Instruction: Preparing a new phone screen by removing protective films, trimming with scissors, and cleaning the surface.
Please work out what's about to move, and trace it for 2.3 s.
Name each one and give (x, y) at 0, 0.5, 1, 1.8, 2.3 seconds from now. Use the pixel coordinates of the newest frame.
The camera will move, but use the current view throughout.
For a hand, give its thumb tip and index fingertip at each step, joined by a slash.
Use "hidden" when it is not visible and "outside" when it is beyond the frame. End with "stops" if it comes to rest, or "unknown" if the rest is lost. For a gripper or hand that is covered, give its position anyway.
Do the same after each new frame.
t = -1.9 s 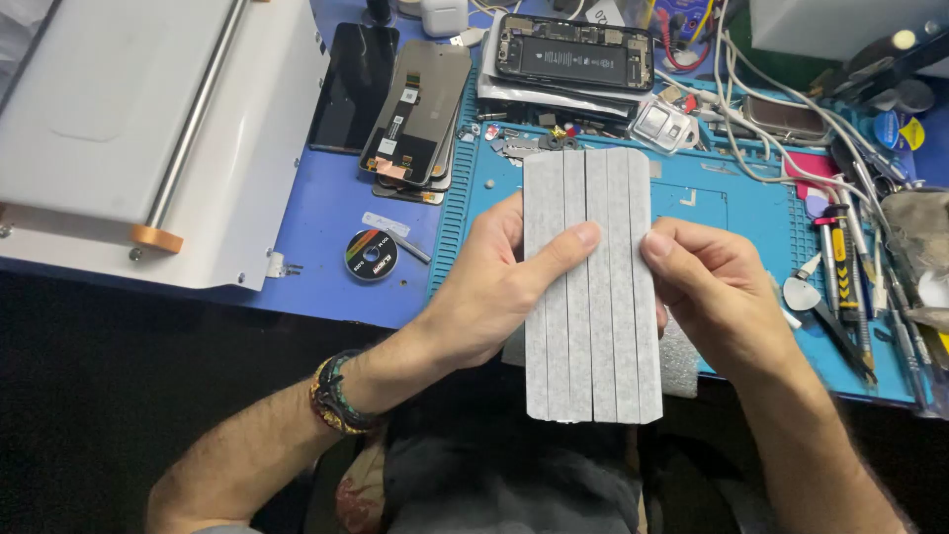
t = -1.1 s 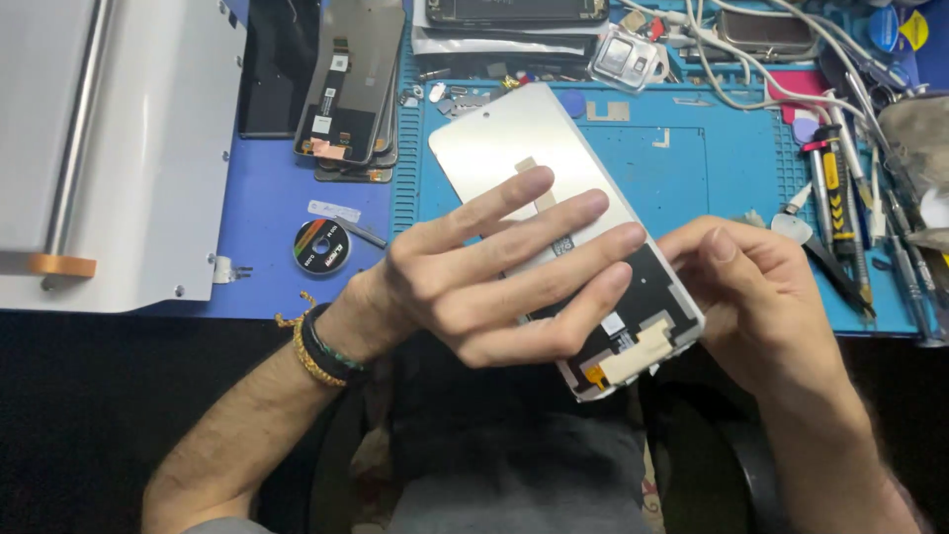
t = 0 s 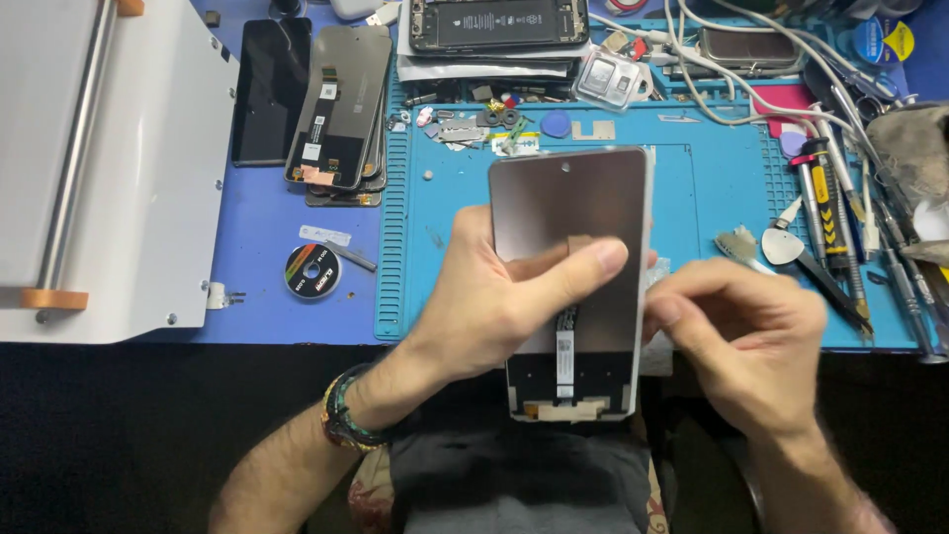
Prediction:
phone screen with white-taped front: (569, 285) (579, 343) (557, 389) (567, 354) (569, 359)
small metal scissors: (863, 98) (863, 98) (863, 98) (863, 98) outside
left hand: (618, 254)/(625, 251) (624, 320)/(642, 274) (602, 365)/(609, 353) (620, 306)/(606, 276) (626, 312)/(611, 271)
right hand: (655, 294)/(648, 312) (661, 259)/(676, 263) (608, 257)/(627, 283) (833, 278)/(839, 261) outside

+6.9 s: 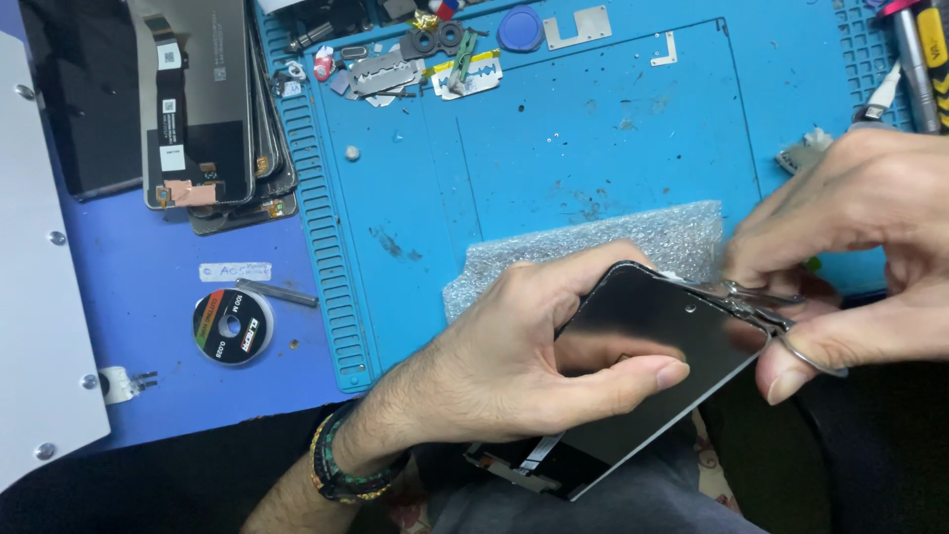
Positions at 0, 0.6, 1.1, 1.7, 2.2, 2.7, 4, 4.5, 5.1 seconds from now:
phone screen with white-taped front: (623, 380) (615, 381) (615, 381) (619, 381) (620, 381) (628, 351) (667, 286) stops
small metal scissors: (749, 307) (783, 260) (729, 302) (728, 301) (752, 275) outside (693, 448) outside outside
left hand: (676, 367)/(665, 326) (674, 372)/(663, 343) (674, 389)/(691, 331) (672, 389)/(678, 342) (677, 385)/(665, 348) (673, 334)/(628, 250) (668, 458)/(664, 462) (529, 448)/(536, 442) (334, 475)/(336, 451)
right hand: (750, 395)/(777, 348) (785, 351)/(792, 303) (735, 396)/(764, 337) (738, 393)/(763, 339) (754, 347)/(778, 313) (854, 244)/(846, 201) (728, 405)/(737, 410) outside outside

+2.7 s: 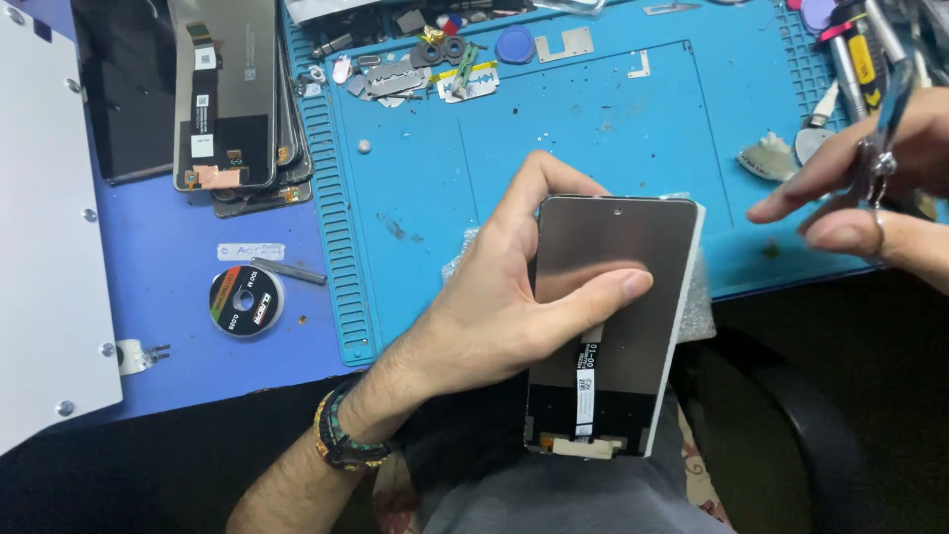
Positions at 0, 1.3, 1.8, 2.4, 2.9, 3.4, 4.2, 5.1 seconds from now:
phone screen with white-taped front: (608, 326) (641, 266) (641, 266) (641, 266) (641, 266) (641, 266) (641, 266) (634, 271)
small metal scissors: (882, 160) (664, 398) (893, 211) (905, 90) hidden hidden hidden outside
razor blade in yellow-white wrapper: (469, 85) (469, 85) (469, 85) (469, 85) (469, 85) (455, 82) (591, 424) (813, 258)
left hand: (639, 281)/(601, 216) (637, 391)/(634, 398) (517, 384)/(523, 382) (326, 472)/(328, 450) (238, 495)/(225, 475) (279, 463)/(280, 450) outside/(558, 412) (597, 300)/(523, 157)
right hand: (798, 225)/(791, 190) (687, 345)/(697, 356) (892, 251)/(906, 169) (931, 89)/outside (699, 139)/(705, 103) (474, 78)/(507, 66) (669, 452)/(622, 394) (811, 274)/(821, 280)

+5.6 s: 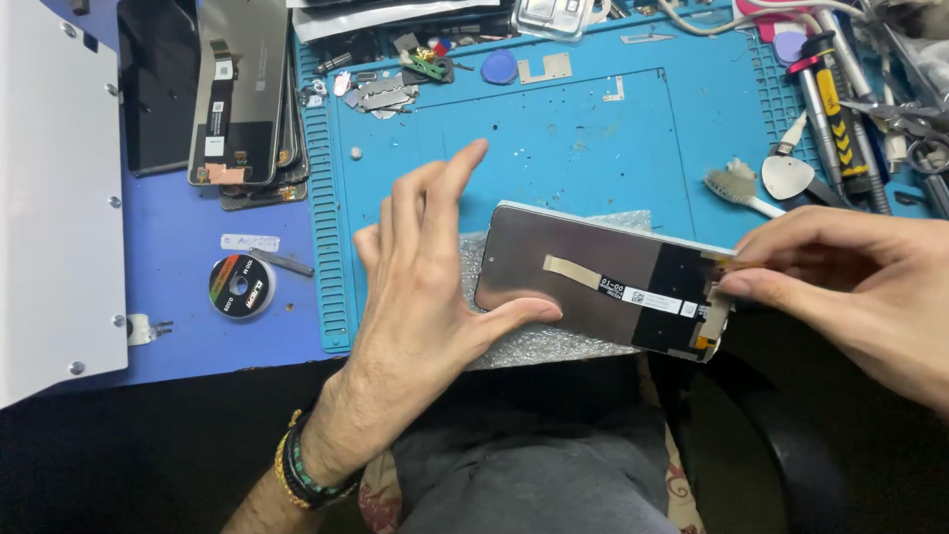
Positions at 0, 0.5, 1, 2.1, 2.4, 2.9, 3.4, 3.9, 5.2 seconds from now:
phone screen with white-taped front: (605, 282) (571, 219) (567, 342) (548, 340) (554, 343) (558, 342) stops
razor blade in yellow-white wrapper: (727, 270) (746, 264) (771, 186) (668, 156) (652, 176) (649, 192) (651, 188) (652, 191) (657, 183)
left hand: (567, 314)/(481, 154) (419, 164)/(406, 121) (573, 204)/(569, 196) (576, 211)/(582, 200) (579, 215)/(588, 202) stops
right hand: (730, 280)/(735, 271) (733, 291)/(749, 270) (726, 230)/(755, 213) (644, 177)/(644, 165) (639, 189)/(655, 175) (639, 197)/(657, 185) (639, 202)/(658, 187) (642, 205)/(662, 191) (645, 196)/(669, 183)

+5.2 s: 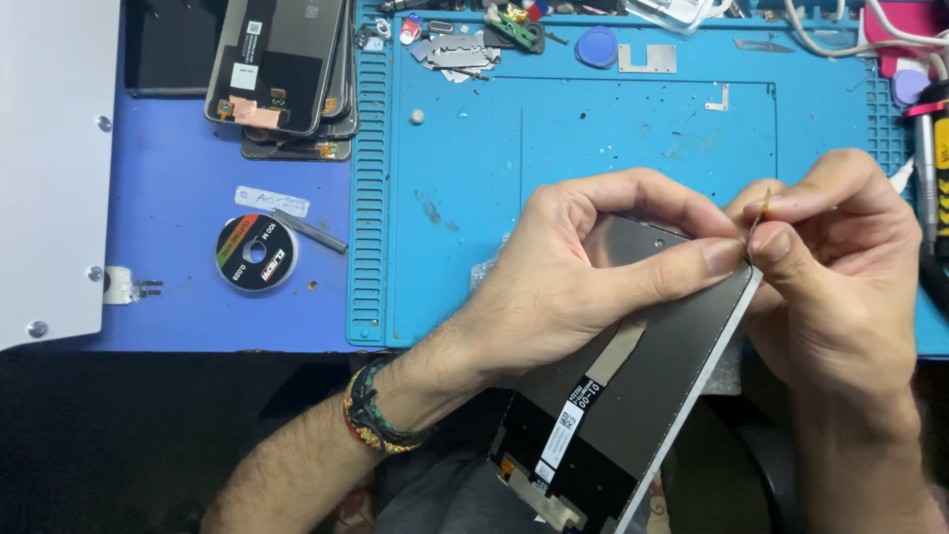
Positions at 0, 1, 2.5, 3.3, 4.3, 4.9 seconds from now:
razor blade in yellow-white wrapper: (759, 218) (782, 218) (766, 210) (774, 206) (772, 213) (774, 227)
left hand: (730, 255)/(726, 239) (721, 245)/(723, 229) (714, 236)/(725, 224) (716, 239)/(729, 226) (720, 239)/(728, 230) (721, 246)/(731, 233)
right hand: (766, 235)/(788, 223) (787, 233)/(812, 207) (764, 236)/(788, 217) (765, 231)/(799, 221) (761, 247)/(787, 228) (773, 243)/(806, 230)

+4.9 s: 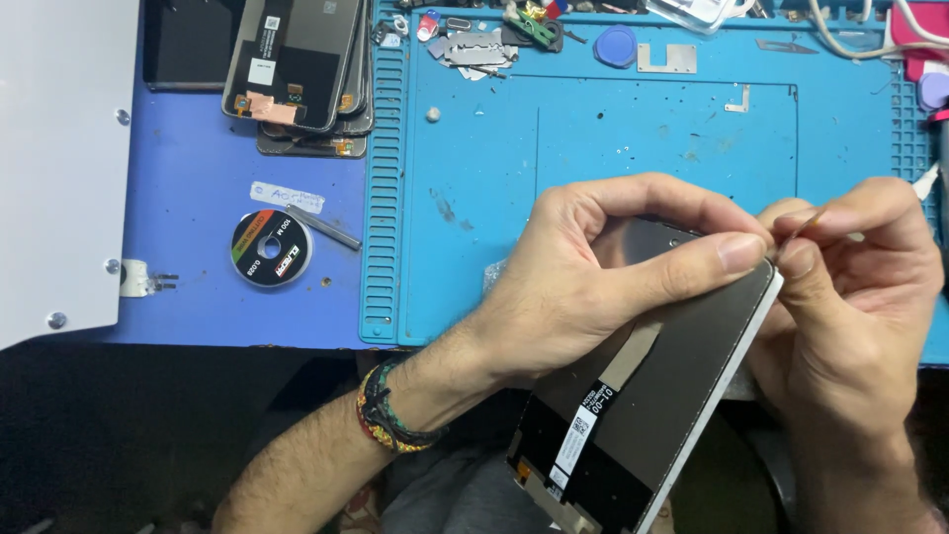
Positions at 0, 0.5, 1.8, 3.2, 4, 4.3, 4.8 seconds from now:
phone screen with white-taped front: (642, 383) (702, 389) (687, 323) (655, 364) (647, 367) stops
razor blade in yellow-white wrapper: (793, 234) (871, 253) (748, 330) (800, 198) (797, 210) (793, 213) (827, 183)
left hand: (742, 255)/(751, 241) (759, 214)/(758, 175) (764, 235)/(697, 59) (746, 241)/(727, 239) (740, 253)/(731, 243) stops
right hand: (793, 251)/(826, 238) (898, 276)/(882, 256) (743, 334)/(770, 325) (797, 201)/(810, 194) (795, 218)/(791, 207) (797, 220)/(787, 212) (825, 193)/(834, 188)

